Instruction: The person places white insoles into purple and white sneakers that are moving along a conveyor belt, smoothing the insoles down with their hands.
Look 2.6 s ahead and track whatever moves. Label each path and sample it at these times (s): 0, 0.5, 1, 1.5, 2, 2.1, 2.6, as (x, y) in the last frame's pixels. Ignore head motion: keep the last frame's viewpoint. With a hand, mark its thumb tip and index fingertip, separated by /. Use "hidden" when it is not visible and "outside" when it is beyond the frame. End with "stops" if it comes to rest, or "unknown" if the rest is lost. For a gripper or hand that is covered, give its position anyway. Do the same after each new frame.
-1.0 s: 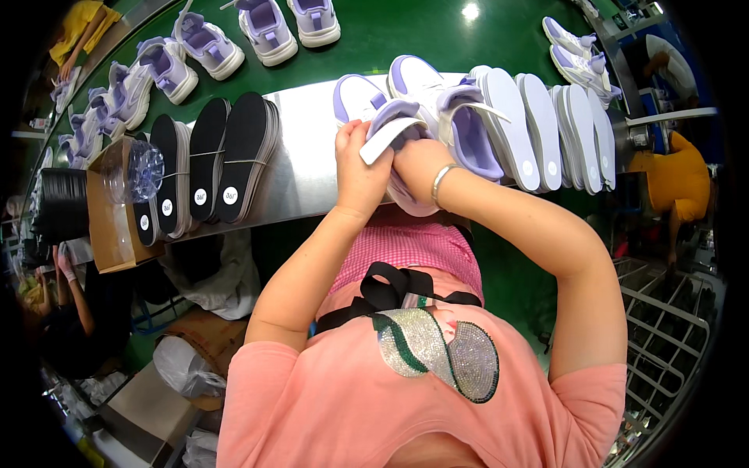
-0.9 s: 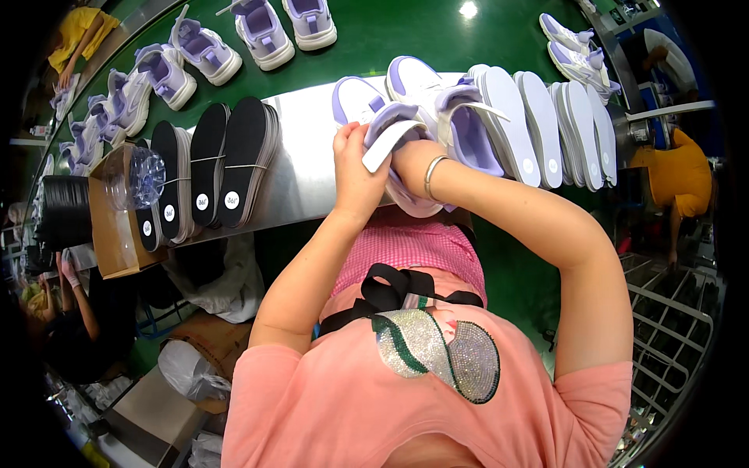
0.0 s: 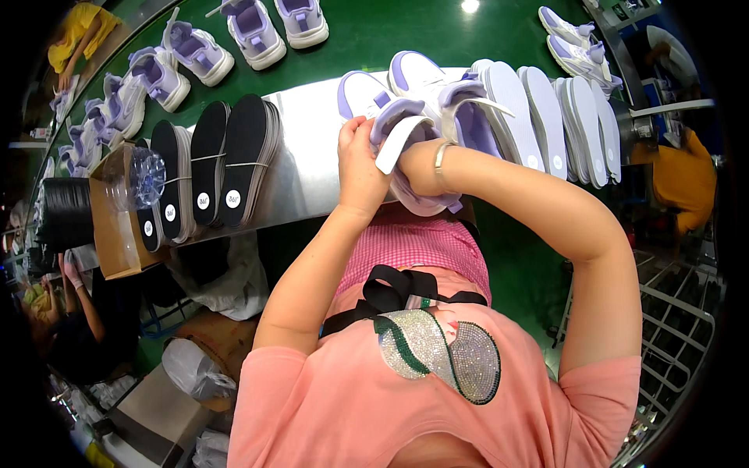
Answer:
purple and white sneaker: (387, 135) (384, 140) (391, 140) (339, 128) (332, 125) stops
purple and white sneaker: (447, 108) (447, 108) (447, 108) (444, 118) (437, 140) stops
white insole: hidden hidden (415, 160) (382, 150) (343, 140) stops
white insole: (545, 121) (545, 121) (545, 121) (545, 121) (545, 113) (541, 112) (534, 188)
left hand: (394, 143)/(374, 119) (376, 155)/(364, 130) (391, 143)/(379, 119) (369, 117)/(341, 68) (429, 114)/(423, 88) (432, 112)/(423, 90) (440, 103)/(425, 100)
right hand: (417, 191)/(413, 175) (423, 191)/(418, 171) (430, 211)/(427, 197) (471, 178)/(476, 168) (540, 132)/(552, 127) (537, 132)/(552, 128) (543, 180)/(542, 199)

